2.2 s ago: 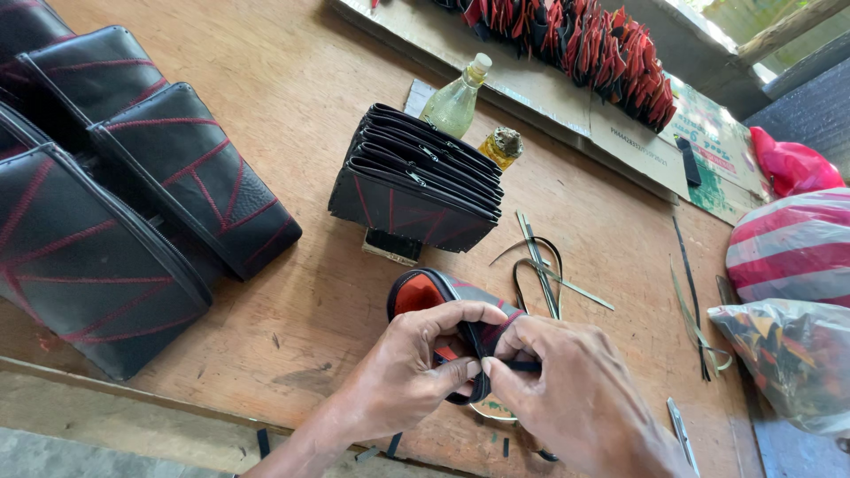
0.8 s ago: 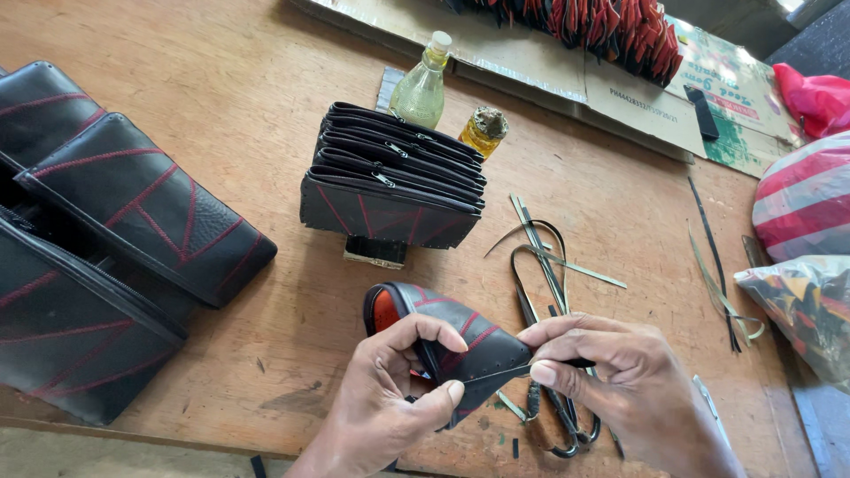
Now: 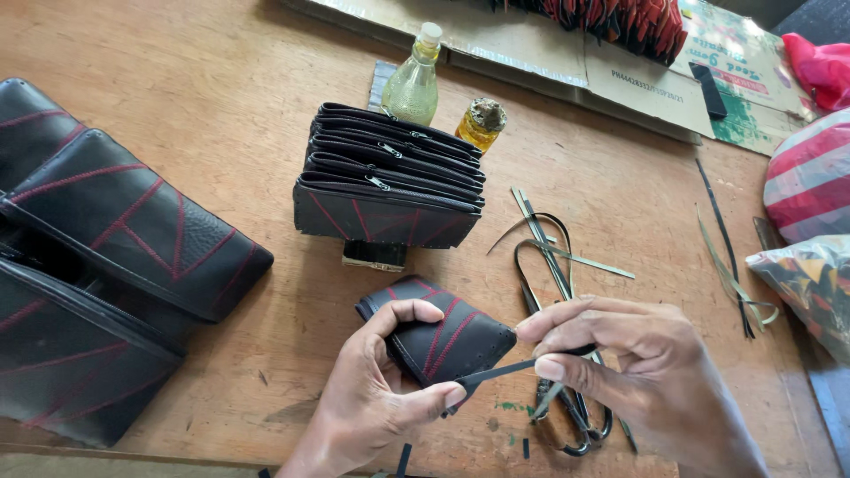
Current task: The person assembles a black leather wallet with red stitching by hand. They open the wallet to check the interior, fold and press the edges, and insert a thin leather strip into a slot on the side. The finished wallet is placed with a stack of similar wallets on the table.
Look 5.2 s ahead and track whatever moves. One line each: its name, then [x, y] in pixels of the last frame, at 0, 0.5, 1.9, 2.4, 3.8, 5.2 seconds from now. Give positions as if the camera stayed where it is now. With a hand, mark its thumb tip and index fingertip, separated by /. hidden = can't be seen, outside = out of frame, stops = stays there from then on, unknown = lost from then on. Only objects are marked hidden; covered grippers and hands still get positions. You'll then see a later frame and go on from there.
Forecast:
black leather wallet with red stitching: [438, 339] [429, 337] [426, 337] [420, 342] [428, 353] [418, 359]
thin black leather strip: [518, 366] [505, 339] [497, 332] [480, 339] [425, 443] [420, 434]
left hand: [462, 395]/[439, 318] [452, 387]/[426, 312] [442, 388]/[420, 314] [419, 383]/[402, 318] [422, 450]/[414, 391] [371, 458]/[400, 421]
right hand: [541, 366]/[533, 348] [523, 336]/[517, 325] [512, 327]/[507, 322] [494, 333]/[485, 329] [424, 442]/[419, 427] [437, 419]/[450, 424]

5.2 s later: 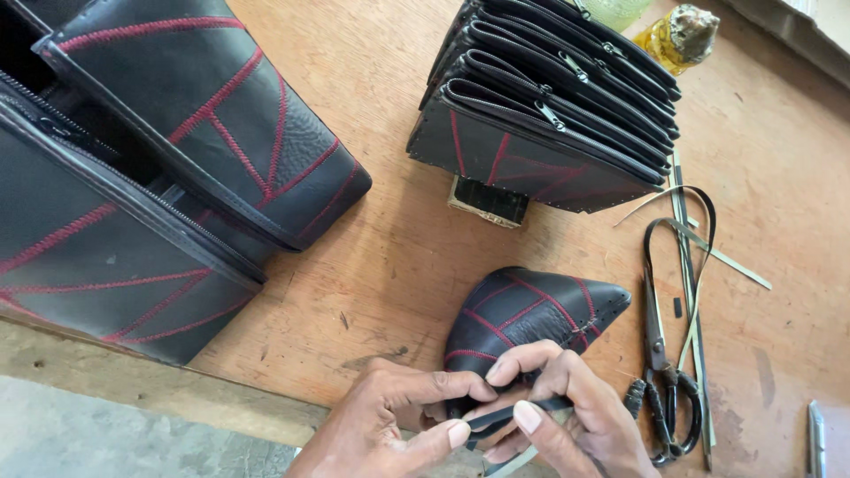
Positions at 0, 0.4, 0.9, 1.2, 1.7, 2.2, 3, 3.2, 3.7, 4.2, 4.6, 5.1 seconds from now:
black leather wallet with red stitching: [522, 335] [528, 337] [529, 337] [532, 334] [535, 336] [537, 336] [537, 335] [536, 334] [539, 340] stops
thin black leather strip: [509, 416] [513, 397] [520, 394] [525, 394] [527, 388] [527, 377] [526, 367] [525, 365] [556, 344] stops
left hand: [455, 432]/[488, 396] [454, 429]/[485, 355] [459, 432]/[491, 349] [490, 432]/[497, 356] [490, 412]/[513, 337] [480, 405]/[512, 334] [482, 399]/[515, 336] [498, 394]/[510, 332] [517, 370]/[502, 324] [515, 366]/[501, 324] [515, 365]/[500, 325] [508, 367]/[497, 332]
right hand: [528, 403]/[538, 409] [525, 390]/[536, 373] [537, 386]/[543, 370] [543, 391]/[554, 376] [544, 382]/[550, 374] [541, 376]/[552, 366] [538, 368]/[549, 354] [534, 365]/[547, 353] [572, 346]/[589, 334] [573, 346]/[587, 335] [569, 346]/[585, 336] [565, 348]/[581, 336]

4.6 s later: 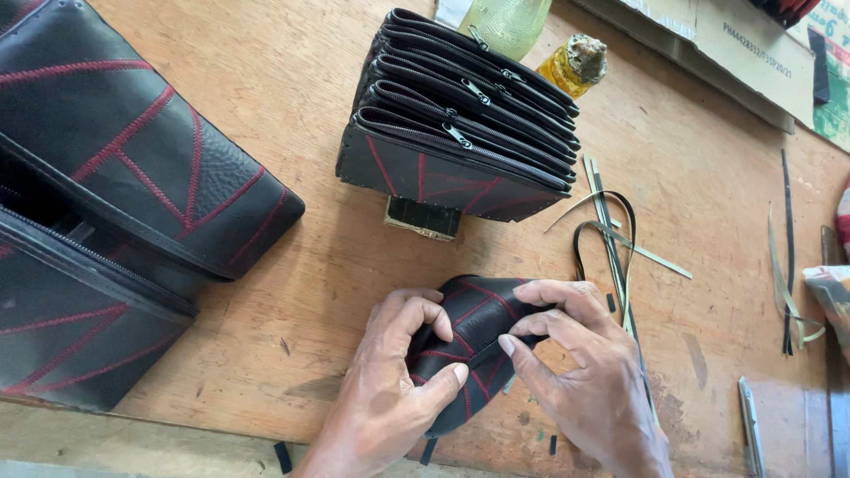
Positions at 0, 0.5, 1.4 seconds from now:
black leather wallet with red stitching: [475, 348] [476, 349] [483, 379]
thin black leather strip: [493, 347] [489, 347] [514, 358]
left hand: [458, 373]/[441, 335] [452, 376]/[437, 342] [479, 377]/[485, 308]
right hand: [508, 349]/[520, 338] [505, 351]/[518, 338] [540, 354]/[558, 345]

